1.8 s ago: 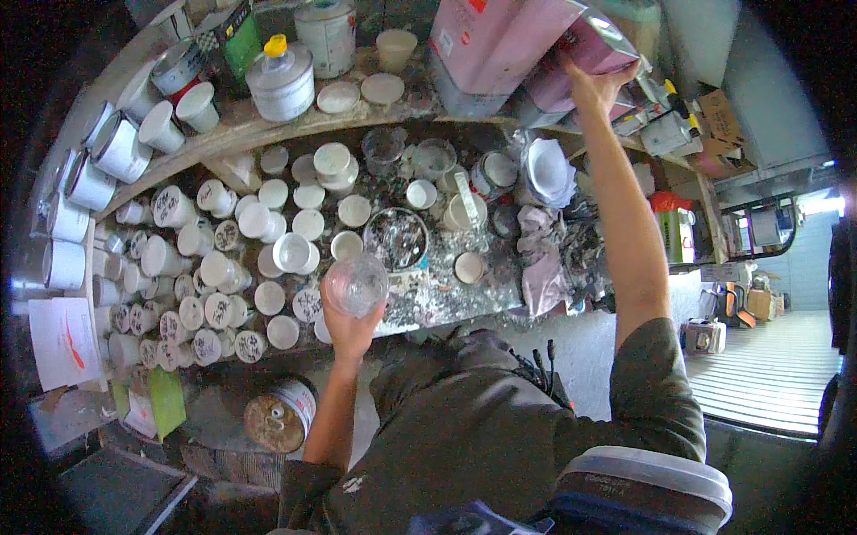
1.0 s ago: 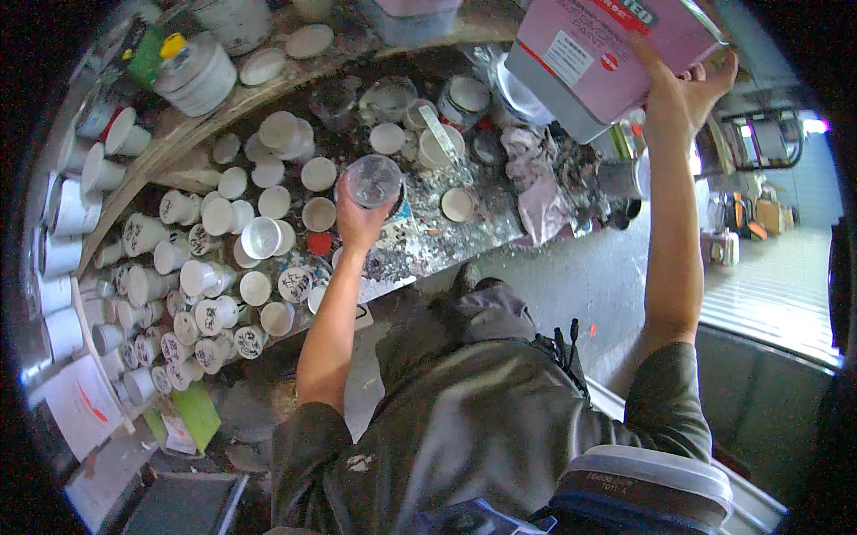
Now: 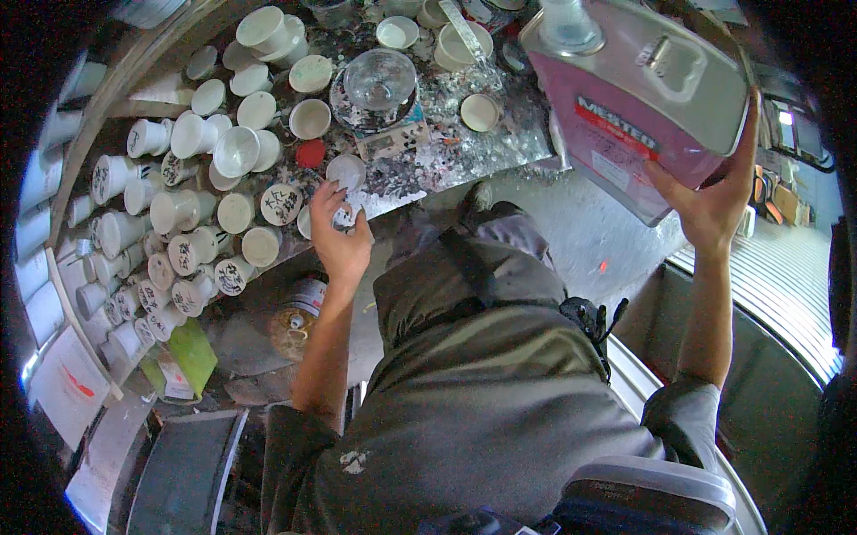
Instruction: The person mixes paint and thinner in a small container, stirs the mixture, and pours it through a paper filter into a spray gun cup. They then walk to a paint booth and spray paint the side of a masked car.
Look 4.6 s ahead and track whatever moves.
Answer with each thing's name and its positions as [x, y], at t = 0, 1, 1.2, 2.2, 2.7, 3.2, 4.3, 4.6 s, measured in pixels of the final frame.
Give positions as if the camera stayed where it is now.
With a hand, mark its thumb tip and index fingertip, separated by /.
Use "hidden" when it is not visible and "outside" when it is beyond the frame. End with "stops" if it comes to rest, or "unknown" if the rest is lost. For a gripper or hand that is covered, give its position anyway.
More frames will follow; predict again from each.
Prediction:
clear plastic mixing cup: [379, 84] [379, 84] [379, 84] [379, 84] [379, 84] [379, 84] [385, 100] [434, 97]
pink Mesteo thinner can: [636, 107] [505, 71] [496, 69] [494, 71] [506, 75] [653, 55] hidden hidden
paint-stained stirring stick: [463, 32] [463, 32] [463, 32] [463, 32] [463, 32] [463, 32] [463, 32] [496, 51]
left hand: [360, 211]/[328, 181] [366, 216]/[340, 191] [366, 216]/[339, 191] [366, 213]/[341, 188] [368, 211]/[342, 184] [389, 161]/[340, 133] [416, 112]/[348, 78] [453, 114]/[394, 60]
right hand: [649, 158]/[745, 88] [562, 117]/outside [552, 115]/outside [548, 110]/outside [547, 108]/outside [685, 103]/[768, 76] [499, 74]/[512, 75] [500, 78]/[495, 91]

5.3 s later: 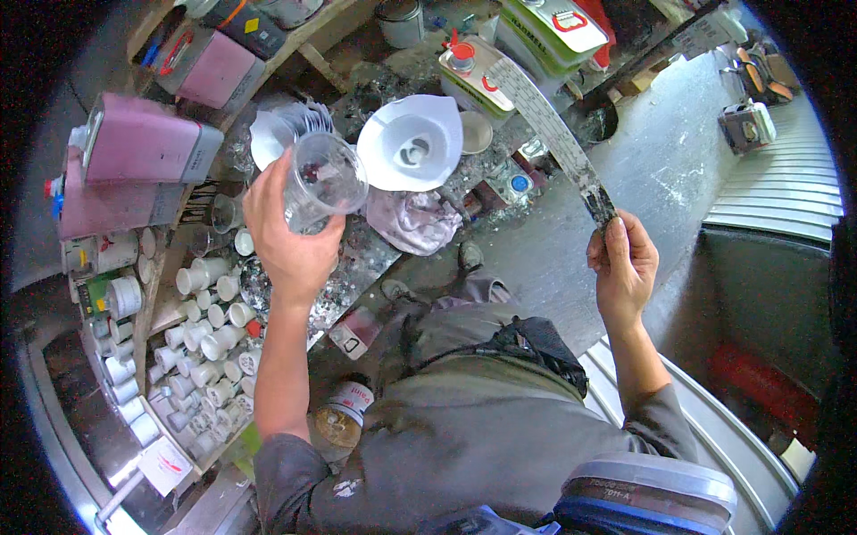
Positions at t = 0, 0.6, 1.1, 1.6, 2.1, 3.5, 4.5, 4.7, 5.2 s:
clear plastic mixing cup: [323, 179] [342, 137] [383, 128] [214, 278] [253, 296] stops
paint-stained stirring stick: [554, 138] [592, 150] [571, 144] [586, 131] [518, 101] [437, 126] stops
white paper cone filter: [410, 142] [410, 142] [410, 142] [410, 142] [410, 142] [348, 154] stops
left hand: [332, 209]/[291, 151] [339, 179]/[340, 113] [383, 155]/[431, 123] [236, 268]/[203, 282] [272, 297]/[242, 311] [353, 224]/[344, 216] stops
right hand: [613, 220]/[594, 211] [612, 220]/[597, 214] [601, 215]/[587, 206] [662, 207]/[644, 201] [660, 163]/[640, 166] [434, 130]/[433, 120] stops

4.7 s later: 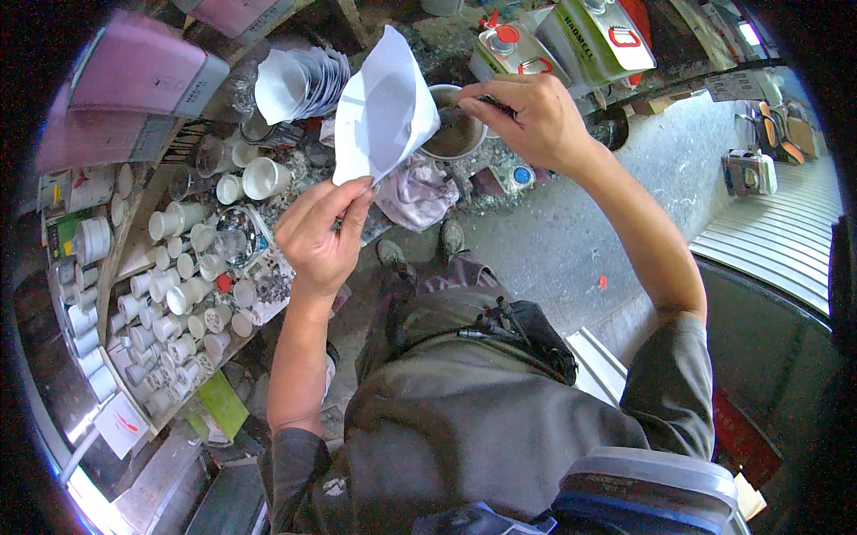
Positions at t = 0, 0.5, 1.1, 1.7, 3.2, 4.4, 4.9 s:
paint-stained stirring stick: [482, 103] [483, 105] [485, 101] [483, 105] [482, 100] [579, 95] [521, 118]
right hand: [472, 109]/[472, 97] [473, 104]/[475, 95] [472, 105]/[472, 95] [471, 104]/[479, 100] [470, 98]/[475, 90] [670, 93]/[650, 71] [554, 100]/[559, 85]

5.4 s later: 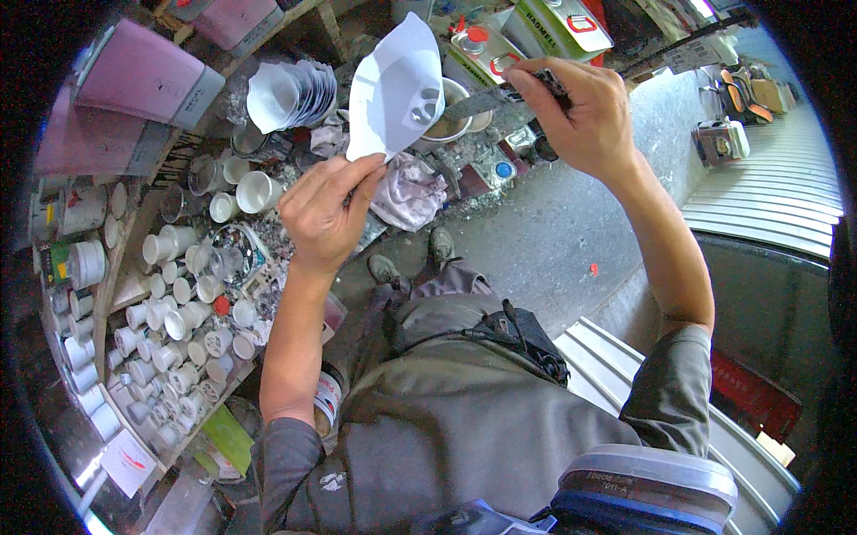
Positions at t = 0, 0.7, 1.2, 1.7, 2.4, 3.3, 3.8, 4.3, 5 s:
clear plastic mixing cup: [228, 261] [228, 261] hidden hidden hidden [293, 199] hidden hidden hidden
paint-stained stirring stick: [495, 98] [486, 91] [215, 234] [226, 221] hidden hidden hidden hidden hidden
white paper cone filter: [395, 91] [233, 172] [125, 352] [172, 293] [195, 261] [258, 174] [273, 181] stops
left hand: [380, 169]/[375, 157] [350, 201]/[337, 192] [211, 312]/[203, 309] [244, 290]/[206, 296] [291, 228]/[255, 227] [310, 175]/[274, 198] [311, 180]/[273, 206] [336, 176]/[311, 163] [331, 184]/[303, 167]
right hand: [510, 81]/[515, 72] [533, 65]/[513, 76] [215, 208]/[234, 208] [213, 239]/[230, 208] [245, 208]/[253, 184] [464, 225]/[453, 203] [488, 229]/[478, 209] [483, 227]/[474, 209] [475, 225]/[466, 206]

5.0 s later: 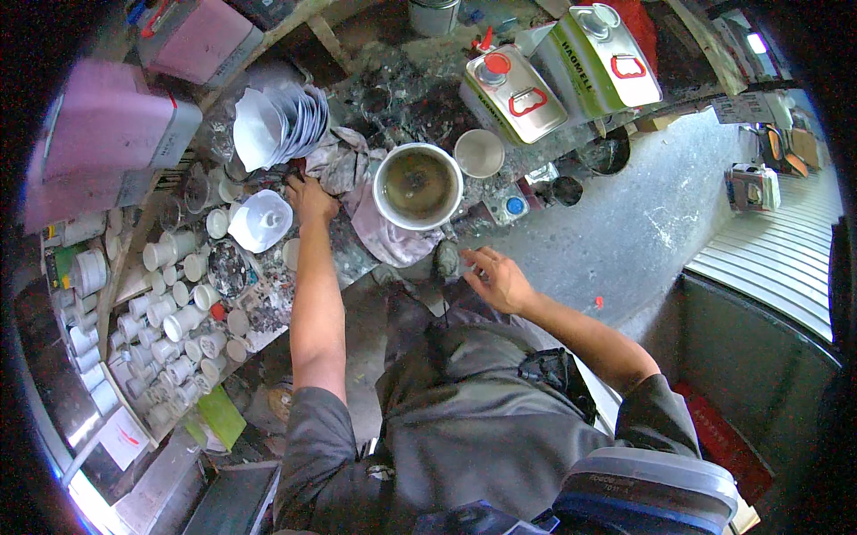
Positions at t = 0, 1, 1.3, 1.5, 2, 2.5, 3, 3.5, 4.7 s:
spray gun with metal cup: [418, 187] [412, 184] [414, 181] [400, 183] [414, 183] [424, 214] [504, 366] [691, 402] [822, 227]
round gray spray cup lid: hidden hidden [337, 209] [305, 196] [408, 179] [409, 210] [509, 379] [660, 340] [815, 216]
left hand: [332, 201]/[305, 179] [385, 244]/[356, 199] [350, 241]/[322, 174] [320, 222]/[297, 146] [415, 207]/[390, 125] [391, 230]/[415, 140] [489, 365]/[548, 324] [692, 411]/[735, 359] [817, 230]/[828, 213]
right hand: [468, 276]/[462, 255] [439, 238]/[443, 203] [419, 229]/[429, 190] [417, 224]/[426, 190] [412, 228]/[422, 190] [425, 249]/[434, 211] [472, 345]/[486, 308] [607, 379]/[616, 363] [788, 232]/[792, 226]

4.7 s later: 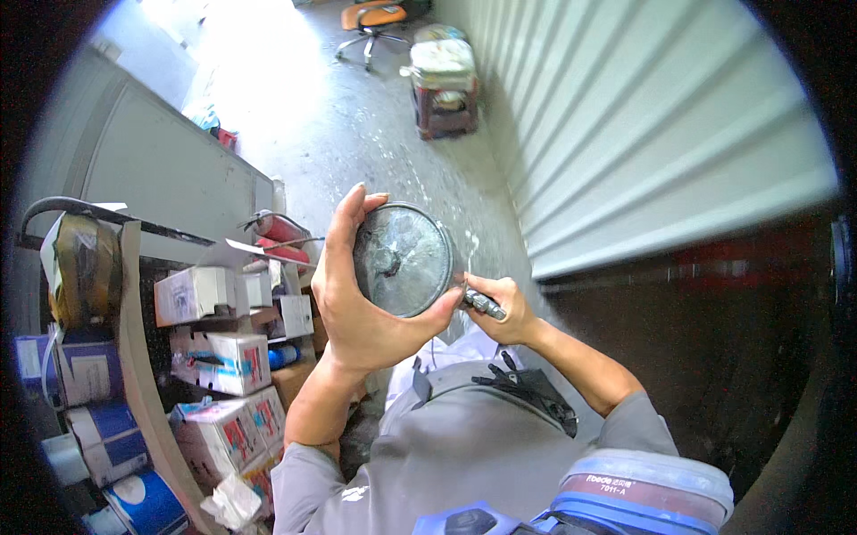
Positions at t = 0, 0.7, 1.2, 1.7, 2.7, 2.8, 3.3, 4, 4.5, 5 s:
spray gun with metal cup: [426, 267] [328, 29] outside outside outside outside outside stops
round gray spray cup lid: [400, 259] [325, 24] outside outside outside outside outside stops
left hand: [445, 285]/[361, 183] outside outside outside outside outside outside stops
right hand: [465, 307]/[455, 273] [338, 41]/[330, 33] [280, 2]/[278, 2] outside outside outside outside stops

